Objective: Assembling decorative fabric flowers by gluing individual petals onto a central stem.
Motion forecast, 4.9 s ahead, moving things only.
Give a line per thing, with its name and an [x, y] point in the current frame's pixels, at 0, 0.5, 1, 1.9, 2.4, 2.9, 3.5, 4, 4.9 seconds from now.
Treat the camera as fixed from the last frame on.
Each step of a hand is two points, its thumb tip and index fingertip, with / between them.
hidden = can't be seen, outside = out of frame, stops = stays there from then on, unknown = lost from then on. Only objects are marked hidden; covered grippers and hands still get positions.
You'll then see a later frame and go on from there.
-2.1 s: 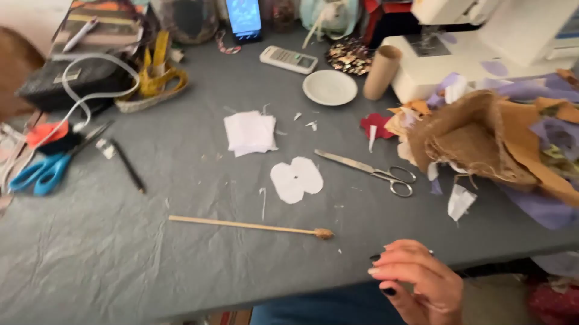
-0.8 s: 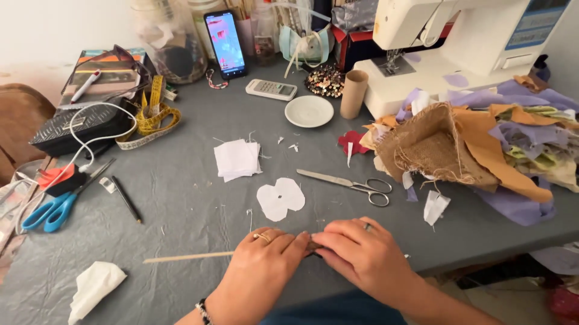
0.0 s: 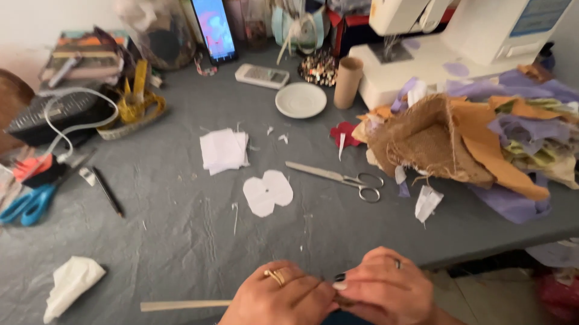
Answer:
wooden skewer with burlap tip: [222, 303] [388, 206] [439, 235] [432, 273] outside outside outside outside [331, 324]
white four-petal fabric cutout: [268, 192] [268, 192] [272, 193] [289, 250] [338, 305] outside outside outside outside
left hand: [335, 299]/[327, 287] [247, 199]/[250, 185] [261, 190]/[262, 186] [270, 243]/[284, 229] [315, 304]/[331, 280] outside/[344, 315] outside/[348, 310] outside/[345, 317] outside/[329, 317]
right hand: [341, 301]/[345, 287] [476, 256]/[487, 238] [540, 250]/[539, 234] [576, 313]/[539, 276] outside outside outside outside [355, 324]/[359, 323]

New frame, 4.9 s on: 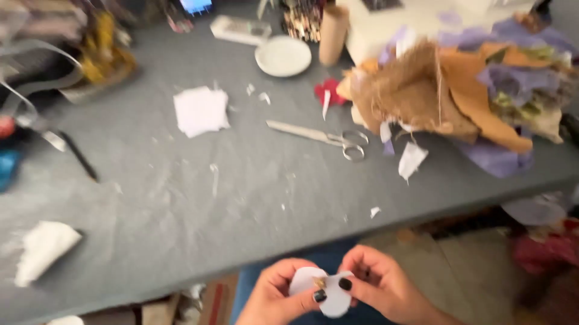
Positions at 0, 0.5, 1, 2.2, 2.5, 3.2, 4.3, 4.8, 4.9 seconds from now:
wooden skewer with burlap tip: [319, 283] [318, 276] [316, 278] [322, 293] [322, 294] [320, 292] [329, 302] [331, 294] [345, 296]
white four-petal fabric cutout: [324, 291] [319, 278] [319, 277] [320, 297] [320, 297] [316, 295] [331, 303] [342, 291] [356, 292]
left hand: [322, 298]/[317, 277] [316, 283]/[317, 269] [316, 277]/[319, 269] [323, 302]/[322, 284] [324, 306]/[316, 278] [325, 304]/[317, 280] [329, 313]/[327, 282] [332, 299]/[333, 277] unknown
right hand: [343, 281]/[347, 281] [338, 270]/[343, 268] [337, 270]/[340, 266] [339, 286]/[334, 274] [339, 285]/[335, 273] [339, 285]/[336, 280] [345, 274]/[339, 278] [398, 259]/[390, 249] [484, 192]/[480, 195]

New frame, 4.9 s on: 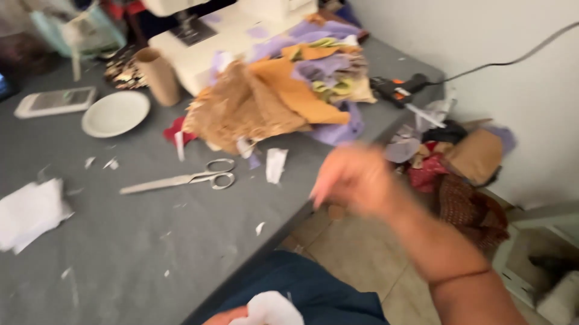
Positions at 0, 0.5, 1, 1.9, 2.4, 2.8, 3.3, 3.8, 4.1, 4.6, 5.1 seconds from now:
wooden skewer with burlap tip: outside [342, 299] [408, 227] [412, 223] [412, 225] [402, 220] [401, 209] [399, 206] [392, 195] [404, 197] [398, 199]
white four-petal fabric cutout: [283, 320] [345, 284] [407, 227] [408, 224] [410, 224] [400, 219] [401, 210] [398, 207] [391, 197] [403, 201] [399, 201]
black hot glue gun: [398, 89] [400, 95] [509, 152] [473, 202] [471, 198] [488, 201] [471, 206] [476, 209] [483, 209] [473, 202] [487, 200]
right hand: [317, 191]/[319, 192] [426, 106]/[397, 80] [508, 162]/[493, 133] [473, 199]/[464, 197] [472, 194]/[465, 190] [481, 199]/[473, 192] [471, 199]/[463, 198] [476, 201]/[472, 201] [482, 197]/[477, 202] [472, 190]/[470, 191] [483, 188]/[482, 193]

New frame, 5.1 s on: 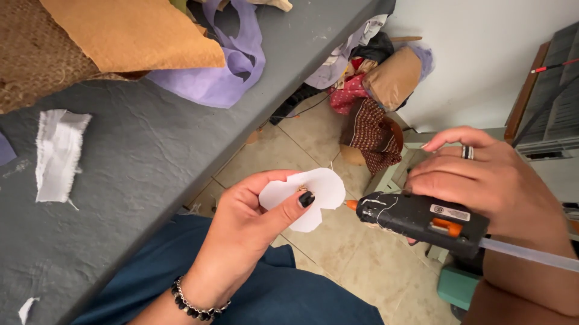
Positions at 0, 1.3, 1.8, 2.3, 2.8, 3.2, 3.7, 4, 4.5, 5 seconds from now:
wooden skewer with burlap tip: [302, 190] [309, 173] [311, 168] [329, 190] [337, 208] [342, 218] [334, 219] [338, 220] [333, 241] [239, 285]
white four-petal fabric cutout: [303, 194] [309, 178] [311, 168] [322, 183] [324, 203] [335, 213] [326, 212] [330, 214] [328, 235] [237, 281]
black hot glue gun: [422, 221] [394, 233] [396, 234] [432, 240] [411, 209] [411, 197] [427, 201] [406, 206] [410, 57] outside
left hand: [305, 201]/[306, 179] [312, 186]/[312, 163] [313, 180]/[311, 160] [337, 203]/[324, 172] [346, 222]/[339, 190] [348, 231]/[349, 203] [340, 231]/[340, 202] [344, 232]/[347, 202] [335, 254]/[336, 221] [242, 306]/[241, 265]
right hand: [420, 195]/[413, 193] [409, 185]/[394, 194] [410, 191]/[394, 201] [406, 215]/[405, 190] [402, 193]/[399, 173] [407, 172]/[403, 161] [415, 208]/[407, 166] [398, 188]/[397, 170] [387, 73]/[400, 62] [356, 4]/outside

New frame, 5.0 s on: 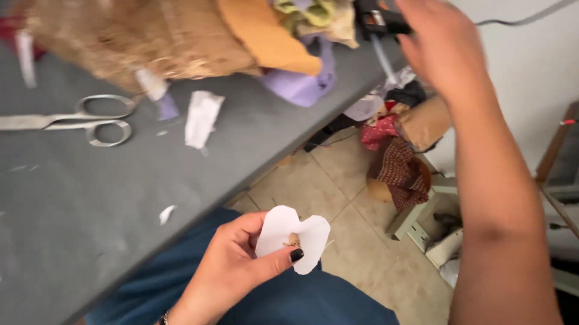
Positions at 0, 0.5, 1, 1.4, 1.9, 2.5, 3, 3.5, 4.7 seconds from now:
wooden skewer with burlap tip: [294, 240] [240, 285] [214, 294] [208, 290] [211, 291] [215, 265] [215, 268] [215, 266] [227, 284]
white four-petal fabric cutout: [293, 237] [237, 287] [204, 297] [199, 299] [201, 296] [209, 270] [209, 273] [213, 273] [228, 289]
black hot glue gun: [382, 18] [370, 39] stops
left hand: [297, 255]/[296, 227] [241, 298]/[239, 267] [216, 308]/[208, 279] [211, 304]/[202, 279] [214, 306]/[206, 280] [217, 279]/[201, 260] [218, 280]/[202, 263] [218, 278]/[203, 260] [225, 300]/[236, 266]
right hand: [403, 48]/[391, 21] [263, 277]/[248, 266] [227, 296]/[220, 279] [218, 291]/[216, 279] [222, 293]/[208, 268] [223, 289]/[228, 260] [235, 272]/[234, 262] [235, 266]/[233, 250] [225, 257]/[221, 260]

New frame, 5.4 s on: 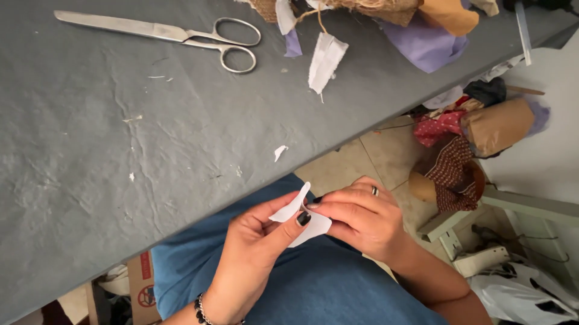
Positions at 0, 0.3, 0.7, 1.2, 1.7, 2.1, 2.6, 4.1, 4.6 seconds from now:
wooden skewer with burlap tip: [303, 209] [303, 210] [304, 219] [305, 232] [307, 251] [286, 237] [287, 240] [282, 256] [293, 256]
white four-petal fabric cutout: [300, 217] [299, 218] [299, 221] [307, 239] [311, 256] [290, 239] [289, 242] [280, 259] [291, 260]
left hand: [304, 219]/[306, 193] [303, 222]/[303, 195] [304, 222]/[305, 197] [276, 252]/[309, 211] [303, 253]/[315, 248] [283, 240]/[292, 239] [282, 241]/[292, 234] [275, 246]/[284, 237] [283, 251]/[288, 240]
right hand: [314, 222]/[314, 206] [307, 230]/[312, 206] [315, 223]/[317, 207] [327, 225]/[324, 220] [322, 239]/[314, 220] [327, 249]/[330, 231] [301, 253]/[309, 237] [302, 268]/[310, 259] [316, 265]/[320, 254]

